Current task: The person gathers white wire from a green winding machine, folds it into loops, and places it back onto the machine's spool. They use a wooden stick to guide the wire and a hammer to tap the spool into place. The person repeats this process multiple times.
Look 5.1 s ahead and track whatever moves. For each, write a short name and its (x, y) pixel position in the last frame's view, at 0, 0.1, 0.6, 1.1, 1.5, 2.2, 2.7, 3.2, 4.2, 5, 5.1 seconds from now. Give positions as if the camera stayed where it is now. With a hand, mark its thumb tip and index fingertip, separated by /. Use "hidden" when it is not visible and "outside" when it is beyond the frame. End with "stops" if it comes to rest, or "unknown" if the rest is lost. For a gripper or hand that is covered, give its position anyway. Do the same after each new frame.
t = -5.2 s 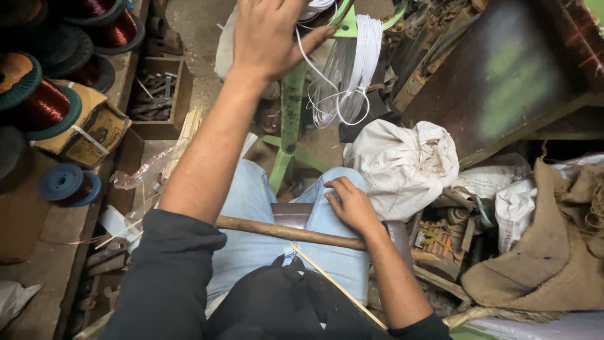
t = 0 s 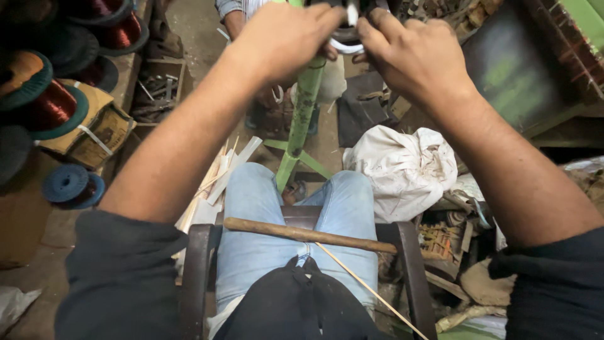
coil of white wire: (253, 8) (253, 8) (253, 8) (253, 8) (253, 8) (253, 52) (254, 81) (384, 63) (352, 99) stops
cylindrical motor stator on green plate: (345, 24) (343, 24) (332, 27) (341, 20) (349, 15) (351, 6) (326, 1) (326, 1) (337, 2) (329, 17) (328, 19)

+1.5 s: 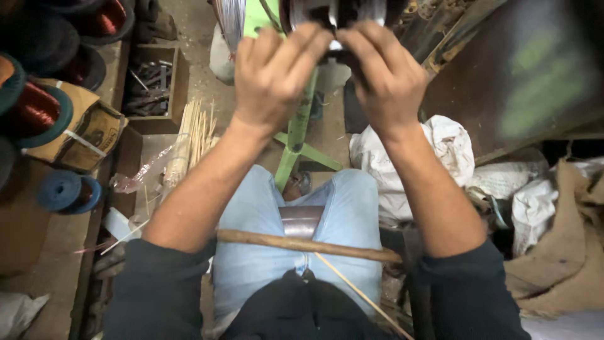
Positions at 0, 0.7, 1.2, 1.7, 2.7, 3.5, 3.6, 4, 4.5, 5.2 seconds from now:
coil of white wire: (229, 21) (232, 64) (233, 90) (387, 66) (350, 105) stops
cylindrical motor stator on green plate: (335, 19) outside outside outside outside (316, 10) (315, 13) hidden hidden hidden
thin wooden stick: (363, 297) (363, 297) (363, 297) (363, 297) (363, 297) (363, 297) (363, 297) (363, 297) (388, 286) hidden
right hand: (350, 53)/(344, 31) (350, 64)/(349, 40) (433, 24)/outside (379, 48)/(376, 19) (339, 59)/(341, 22) (332, 31)/(340, 18) (333, 32)/(342, 18) (361, 247)/(364, 242) (405, 282)/(409, 274) (388, 226)/(409, 204)

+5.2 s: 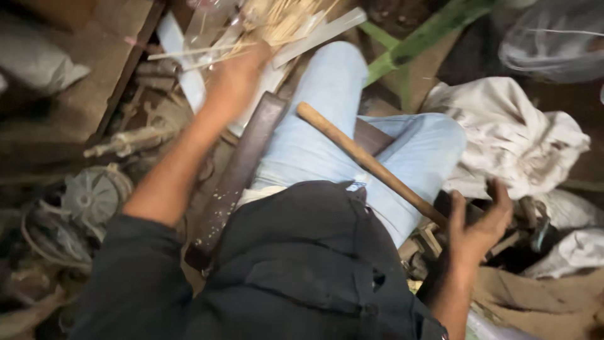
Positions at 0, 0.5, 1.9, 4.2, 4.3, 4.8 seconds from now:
flat pale wooden strip: hidden hidden (544, 272) outside outside outside
left hand: (258, 63)/(267, 54) (234, 96)/(230, 72) (424, 128)/(456, 121) outside outside outside
right hand: (456, 192)/(498, 186) (471, 216)/(495, 219) (464, 183)/(496, 171) unknown

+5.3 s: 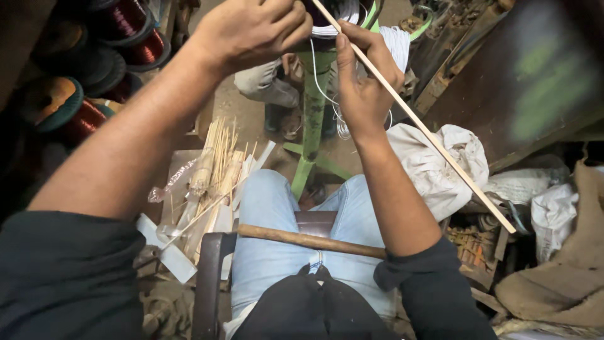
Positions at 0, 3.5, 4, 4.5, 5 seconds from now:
flat pale wooden strip: (413, 115) hidden hidden (322, 200) (325, 274)

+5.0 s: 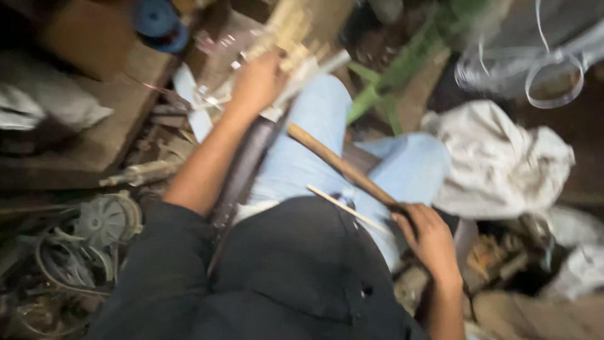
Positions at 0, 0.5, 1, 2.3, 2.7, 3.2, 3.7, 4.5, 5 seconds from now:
right hand: (394, 217)/(400, 207) (385, 195)/(387, 184) (403, 186)/(395, 179) outside outside outside outside (552, 27)/outside outside

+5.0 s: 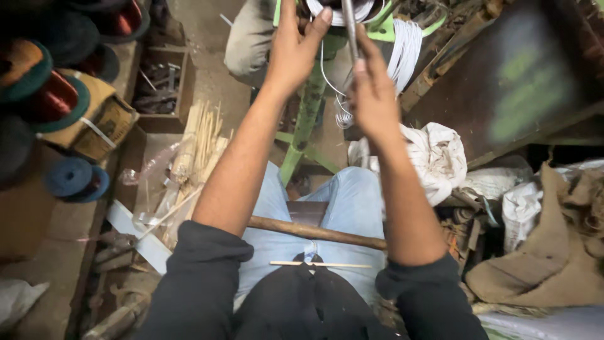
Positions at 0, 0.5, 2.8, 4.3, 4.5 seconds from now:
cylindrical motor stator on green plate: (342, 11) (342, 11) outside (358, 17) (355, 19)
small hammer with metal handle: (351, 33) (371, 40) (400, 159) (525, 22) (405, 17)
left hand: (329, 12)/outside (327, 18)/outside outside (336, 44)/(349, 14) (338, 42)/(353, 14)
right hand: (360, 62)/(368, 28) (381, 54)/(397, 17) (397, 186)/(402, 169) (519, 70)/(521, 6) (463, 82)/(439, 41)

